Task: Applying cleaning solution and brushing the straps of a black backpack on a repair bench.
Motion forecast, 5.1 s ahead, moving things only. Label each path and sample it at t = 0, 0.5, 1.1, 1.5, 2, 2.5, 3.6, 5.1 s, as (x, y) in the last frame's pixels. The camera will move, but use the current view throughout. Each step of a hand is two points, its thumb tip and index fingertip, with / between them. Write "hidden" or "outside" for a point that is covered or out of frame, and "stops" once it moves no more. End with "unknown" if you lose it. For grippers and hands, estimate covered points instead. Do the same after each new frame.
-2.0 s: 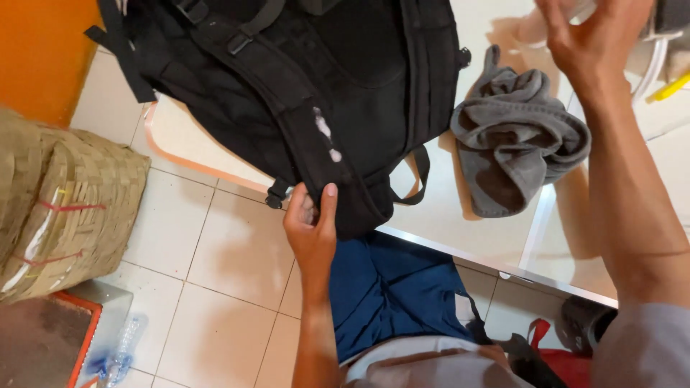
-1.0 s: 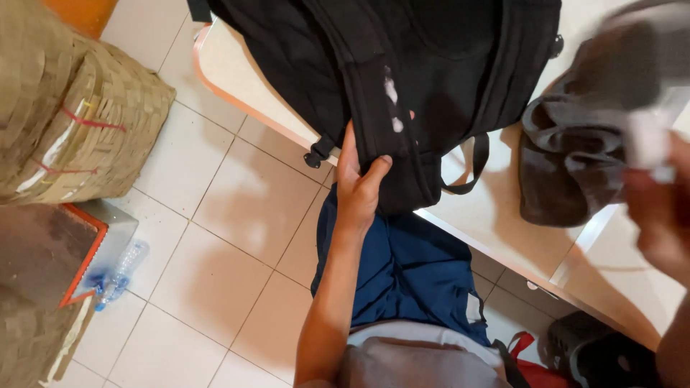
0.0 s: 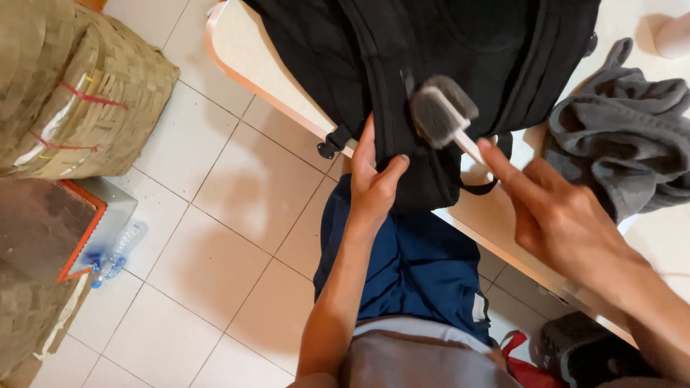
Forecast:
black backpack: (431, 75) (427, 79) (431, 85) (430, 71) (428, 71) (433, 73) (430, 77) (424, 20)
sponge brush with white handle: (461, 135) (455, 89) (452, 72) (455, 115) (463, 154) (462, 161) (445, 94) hidden
left hand: (404, 152)/(385, 101) (403, 153)/(378, 105) (401, 153)/(375, 104) (402, 153)/(381, 100) (401, 155)/(384, 100) (402, 155)/(391, 97) (406, 158)/(399, 99) (415, 159)/(394, 88)
right hand: (524, 193)/(485, 140) (505, 154)/(481, 98) (502, 138)/(478, 81) (518, 170)/(480, 119) (531, 203)/(489, 154) (523, 204)/(486, 158) (510, 161)/(473, 103) unknown

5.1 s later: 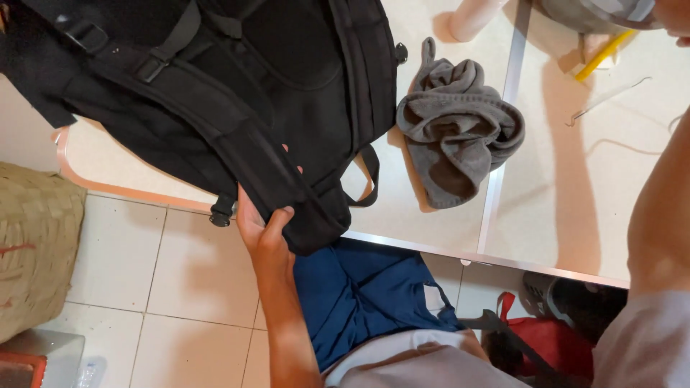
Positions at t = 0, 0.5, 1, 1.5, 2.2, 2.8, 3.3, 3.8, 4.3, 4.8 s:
black backpack: (243, 92) (240, 97) (264, 119) (262, 126) (272, 131) (272, 127) (268, 126) (260, 123) stops
sponge brush with white handle: hidden hidden hidden (284, 133) (321, 197) (298, 159) (318, 172) (336, 193) (331, 183) (291, 139)
left hand: (296, 204)/(247, 153) (296, 203)/(247, 151) (289, 203)/(233, 161) (288, 207)/(235, 166) (296, 216)/(237, 168) (297, 213)/(240, 165) (295, 215)/(240, 164) (292, 216)/(237, 162) (293, 218)/(238, 163) (293, 215)/(236, 157)

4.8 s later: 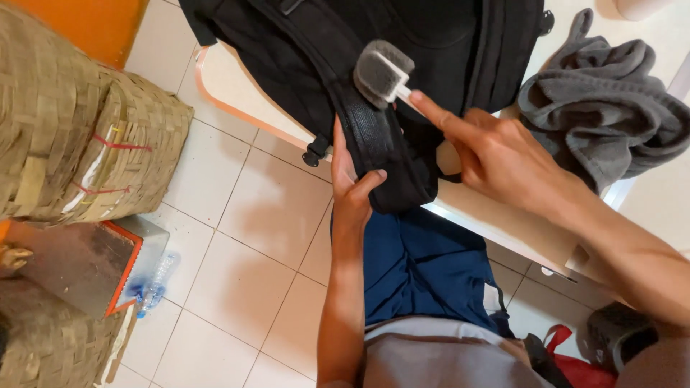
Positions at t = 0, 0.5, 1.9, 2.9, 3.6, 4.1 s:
black backpack: (377, 67) (374, 65) (391, 79) (387, 79) stops
sponge brush with white handle: (403, 93) (383, 90) (441, 174) (402, 125) (396, 105) (406, 137)
right hand: (478, 147)/(420, 97) (462, 136)/(406, 95) (519, 211)/(464, 175) (490, 165)/(424, 125) (470, 165)/(418, 99) (489, 207)/(431, 137)

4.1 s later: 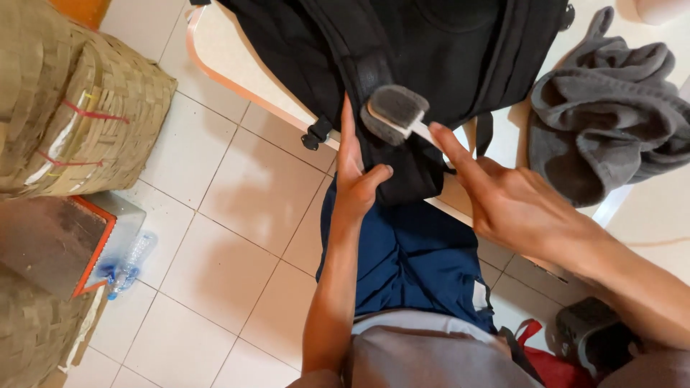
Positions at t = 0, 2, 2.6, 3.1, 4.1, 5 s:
black backpack: (401, 59) (376, 33) (364, 50) (376, 53) (384, 63) (387, 52)
sponge brush with white handle: (418, 128) outside outside hidden hidden hidden
gray towel: (606, 113) (606, 113) (502, 72) (485, 97) (507, 114) (536, 99)
left hand: (389, 168)/(354, 91) (419, 153)/(369, 71) (405, 158)/(360, 85) (396, 171)/(368, 90) (381, 179)/(361, 87) (400, 165)/(366, 84)
right hand: (491, 207)/(439, 130) outside (394, 61)/(410, 43) (419, 140)/(375, 113) (418, 162)/(398, 167) (452, 145)/(420, 145)

